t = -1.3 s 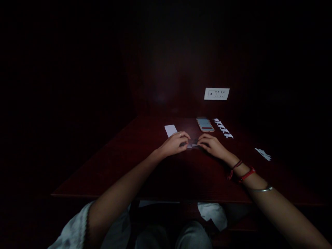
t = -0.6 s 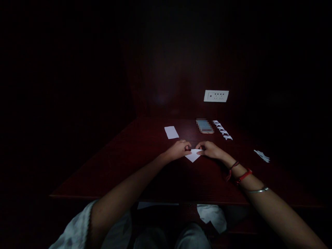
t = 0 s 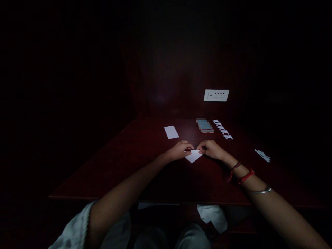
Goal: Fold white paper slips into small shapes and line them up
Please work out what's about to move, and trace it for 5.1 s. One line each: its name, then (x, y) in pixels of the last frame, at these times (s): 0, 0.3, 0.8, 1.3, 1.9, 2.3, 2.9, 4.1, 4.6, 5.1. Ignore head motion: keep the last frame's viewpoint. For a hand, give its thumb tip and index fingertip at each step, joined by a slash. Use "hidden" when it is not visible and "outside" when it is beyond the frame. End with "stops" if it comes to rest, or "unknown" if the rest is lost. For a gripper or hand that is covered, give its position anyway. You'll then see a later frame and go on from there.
white folded paper slip: (193, 156) (193, 156) (193, 156) (192, 156) (192, 157) (192, 156) (194, 157) (191, 149) (192, 146) (186, 143)
left hand: (191, 152)/(195, 150) (191, 151)/(193, 151) (192, 152)/(193, 152) (190, 153)/(192, 152) (191, 153)/(194, 154) (190, 152)/(191, 153) (192, 153)/(193, 153) (192, 144)/(193, 144) (193, 144)/(193, 145) (184, 141)/(185, 143)
right hand: (200, 152)/(197, 151) (199, 150)/(195, 151) (199, 153)/(194, 153) (202, 152)/(196, 154) (204, 154)/(197, 155) (208, 154)/(204, 156) (197, 149)/(198, 150) (198, 145)/(195, 144) (199, 144)/(198, 145) (209, 138)/(208, 139)

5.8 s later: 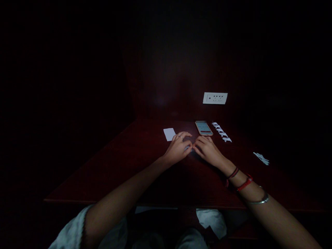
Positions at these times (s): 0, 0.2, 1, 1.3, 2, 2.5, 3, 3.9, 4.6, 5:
white folded paper slip: (189, 149) (190, 149) (193, 152) (195, 153) stops
left hand: (191, 147)/(192, 148) (189, 147)/(191, 147) (193, 160)/(196, 155) stops
right hand: (196, 147)/(195, 148) (196, 147)/(196, 148) (199, 152)/(199, 151) (199, 150)/(199, 151) (198, 149)/(199, 151) (198, 148)/(200, 150) (200, 150)/(200, 152) (201, 150)/(203, 153) stops

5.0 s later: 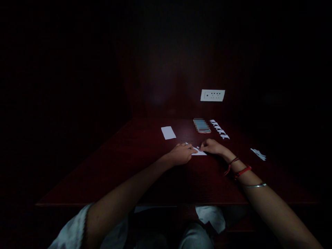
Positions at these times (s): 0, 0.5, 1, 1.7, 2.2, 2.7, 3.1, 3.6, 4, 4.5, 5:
white folded paper slip: (196, 151) (196, 151) (195, 150) (195, 151) (195, 151) (193, 149) (193, 149) (193, 149) (193, 149) (189, 149) (189, 149)
thin white paper strip: (198, 147) (199, 146) (199, 146) (198, 148) (199, 147) (199, 147) (199, 147) (201, 147) (203, 146) (229, 148) (256, 150)
left hand: (192, 155)/(198, 152) (192, 155)/(198, 152) (191, 155)/(197, 152) (191, 155)/(197, 152) (191, 155)/(197, 152) (192, 156)/(199, 152) (192, 155)/(200, 152) (192, 155)/(200, 152) (192, 156)/(199, 152) (209, 158)/(216, 154) (236, 159)/(237, 156)
right hand: (201, 149)/(202, 151) (201, 149)/(203, 151) (202, 150)/(203, 152) (204, 150)/(205, 152) (203, 151)/(204, 153) (204, 151)/(205, 153) (204, 151)/(205, 153) (205, 151)/(205, 153) (207, 151)/(207, 153) (234, 155)/(234, 156) (264, 156)/(266, 160)

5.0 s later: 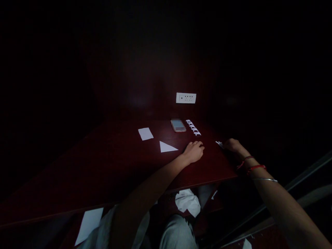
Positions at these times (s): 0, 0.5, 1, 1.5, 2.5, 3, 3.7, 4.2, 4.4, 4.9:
left hand: (203, 151)/(205, 149) (164, 144)/(167, 141) (161, 151)/(163, 145) (162, 150)/(164, 147) unknown
right hand: (224, 147)/(226, 150) (183, 142)/(186, 143) (168, 151)/(166, 147) (170, 153)/(167, 148) (173, 151)/(170, 149) (173, 153)/(170, 149) (169, 155)/(168, 152) (172, 143)/(168, 138) (173, 144)/(171, 140) (177, 147)/(176, 145)

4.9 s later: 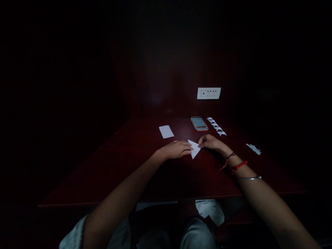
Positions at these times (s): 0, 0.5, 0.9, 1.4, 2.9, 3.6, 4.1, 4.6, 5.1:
left hand: (192, 153)/(194, 151) (188, 149)/(191, 150) (188, 149)/(191, 150) (186, 148)/(190, 149) (185, 150)/(192, 149) (185, 150)/(191, 149) (185, 149)/(191, 149) (185, 150)/(192, 148) (183, 151)/(192, 148)
right hand: (199, 147)/(198, 145) (199, 138)/(198, 136) (199, 138)/(198, 136) (197, 144)/(194, 142) (198, 150)/(194, 152) (197, 150)/(194, 151) (198, 149)/(193, 150) (199, 150)/(193, 153) (198, 147)/(192, 149)

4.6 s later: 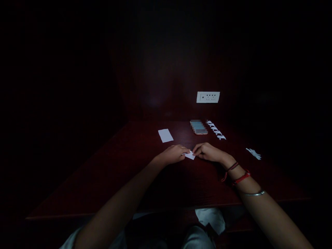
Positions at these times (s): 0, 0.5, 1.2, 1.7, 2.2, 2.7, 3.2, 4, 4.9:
white folded paper slip: (190, 156) (191, 155) (190, 155) (190, 155) (190, 155) (191, 154) (184, 148) (188, 152) (192, 150)
left hand: (185, 155)/(192, 153) (183, 156)/(192, 153) (184, 155)/(192, 153) (188, 155)/(191, 153) (189, 150)/(189, 151) (190, 149)/(190, 151) (183, 145)/(185, 147) (186, 147)/(188, 148) (188, 154)/(193, 151)
right hand: (199, 155)/(193, 158) (198, 152)/(192, 154) (202, 154)/(195, 155) (194, 154)/(192, 150) (194, 150)/(193, 151) (194, 149)/(192, 150) (201, 146)/(200, 147) (196, 149)/(195, 150) (199, 148)/(202, 150)

